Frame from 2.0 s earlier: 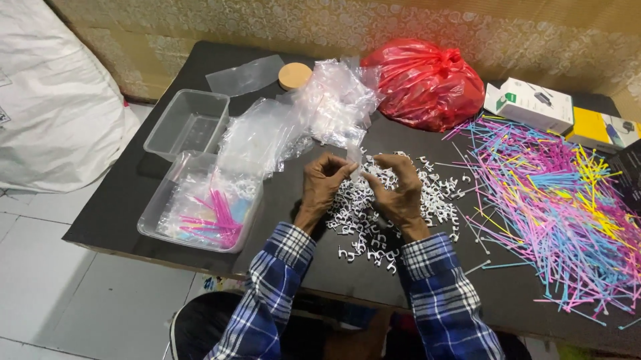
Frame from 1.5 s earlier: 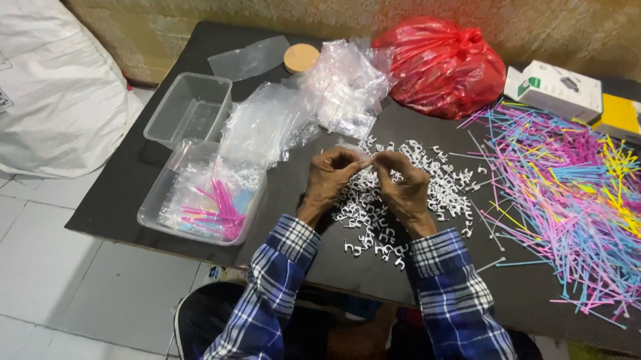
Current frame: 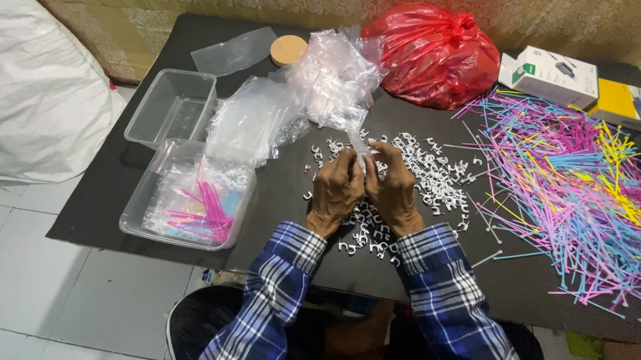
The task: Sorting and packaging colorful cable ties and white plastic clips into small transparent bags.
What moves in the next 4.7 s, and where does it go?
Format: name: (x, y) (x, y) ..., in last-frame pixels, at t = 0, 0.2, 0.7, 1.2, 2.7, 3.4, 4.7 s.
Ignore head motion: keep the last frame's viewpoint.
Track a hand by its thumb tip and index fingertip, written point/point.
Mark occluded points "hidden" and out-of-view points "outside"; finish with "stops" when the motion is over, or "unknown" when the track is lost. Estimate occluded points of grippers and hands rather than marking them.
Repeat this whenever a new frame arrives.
small clear zip bag: (359, 147) (355, 147) (356, 145) (351, 142) (337, 175) (346, 177) (349, 175)
left hand: (354, 164)/(356, 163) (359, 162)/(356, 160) (357, 168)/(370, 159) (345, 164)/(353, 162) (320, 179)/(322, 183) (335, 183)/(338, 182) (347, 185)/(345, 177)
right hand: (367, 155)/(372, 148) (370, 155)/(373, 153) (375, 157)/(367, 154) (372, 176)/(359, 157) (367, 172)/(376, 150) (386, 186)/(381, 182) (356, 182)/(353, 164)

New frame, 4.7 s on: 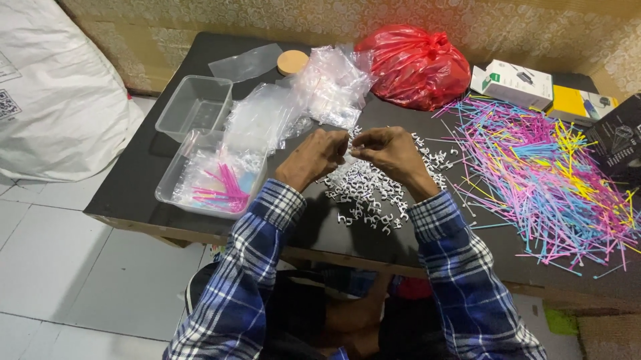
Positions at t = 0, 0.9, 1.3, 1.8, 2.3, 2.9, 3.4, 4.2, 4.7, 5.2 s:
small clear zip bag: (348, 155) (338, 163) (342, 160) (344, 162) (345, 160) (337, 155) (339, 158) (347, 162) (333, 152) (340, 158)
left hand: (346, 164)/(344, 156) (339, 163)/(338, 159) (341, 162)/(340, 157) (347, 163)/(347, 156) (348, 163)/(347, 155) (338, 155)/(334, 149) (341, 158)/(337, 151) (354, 162)/(349, 146) (337, 139)/(329, 137) (341, 156)/(337, 151)
right hand: (354, 155)/(351, 142) (370, 179)/(358, 173) (371, 163)/(373, 155) (347, 154)/(350, 143) (352, 153)/(347, 144) (359, 179)/(352, 170) (368, 159)/(362, 148) (360, 148)/(352, 139) (373, 185)/(365, 181) (365, 151)/(360, 143)

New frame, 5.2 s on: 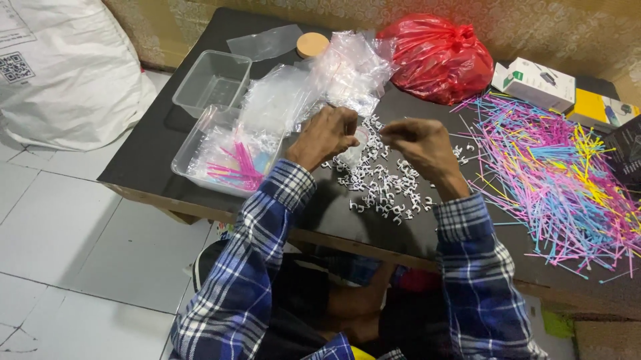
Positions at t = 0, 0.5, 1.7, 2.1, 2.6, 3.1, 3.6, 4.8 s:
small clear zip bag: (355, 146) (357, 148) (353, 128) (349, 131) (347, 131) (343, 132) stops
left hand: (356, 144)/(352, 139) (363, 148)/(357, 141) (351, 149)/(347, 139) (349, 146)/(345, 135) (347, 146)/(339, 135) (343, 139)/(339, 136) (343, 137)/(338, 142) (343, 139)/(336, 136)
right hand: (382, 141)/(378, 132) (368, 131)/(363, 119) (354, 147)/(357, 129) (353, 143)/(353, 138) (352, 137)/(349, 140) (356, 137)/(349, 139) (347, 146)/(347, 139) (343, 154)/(348, 136)

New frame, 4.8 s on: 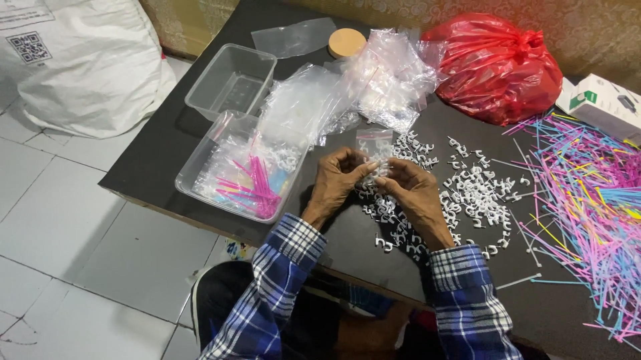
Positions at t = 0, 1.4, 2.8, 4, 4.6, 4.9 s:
small clear zip bag: (375, 155) (273, 169) (236, 118) (236, 128) stops
left hand: (377, 165)/(369, 159) (278, 176)/(245, 145) (232, 136)/(204, 107) (227, 145)/(210, 121) (248, 152)/(246, 141) (245, 153)/(248, 145)
right hand: (376, 181)/(383, 159) (295, 169)/(302, 155) (256, 125)/(262, 116) (260, 131)/(261, 125) (268, 130)/(262, 121) (270, 139)/(269, 138)

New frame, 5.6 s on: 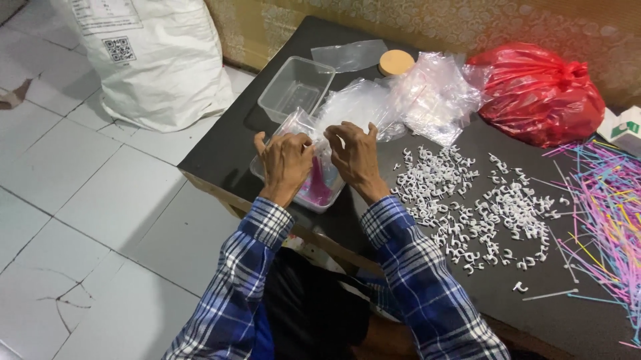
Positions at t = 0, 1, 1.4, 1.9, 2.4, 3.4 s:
small clear zip bag: hidden (368, 132) (405, 125) (462, 156) (534, 159) (585, 213)
left hand: (312, 147)/(310, 145) (357, 129)/(359, 105) (396, 117)/(395, 116) (457, 145)/(454, 134) (518, 181)/(519, 179) (537, 209)/(575, 191)
right hand: (327, 136)/(325, 131) (382, 130)/(376, 119) (437, 120)/(419, 118) (473, 155)/(476, 152) (542, 170)/(538, 170) (603, 228)/(631, 227)

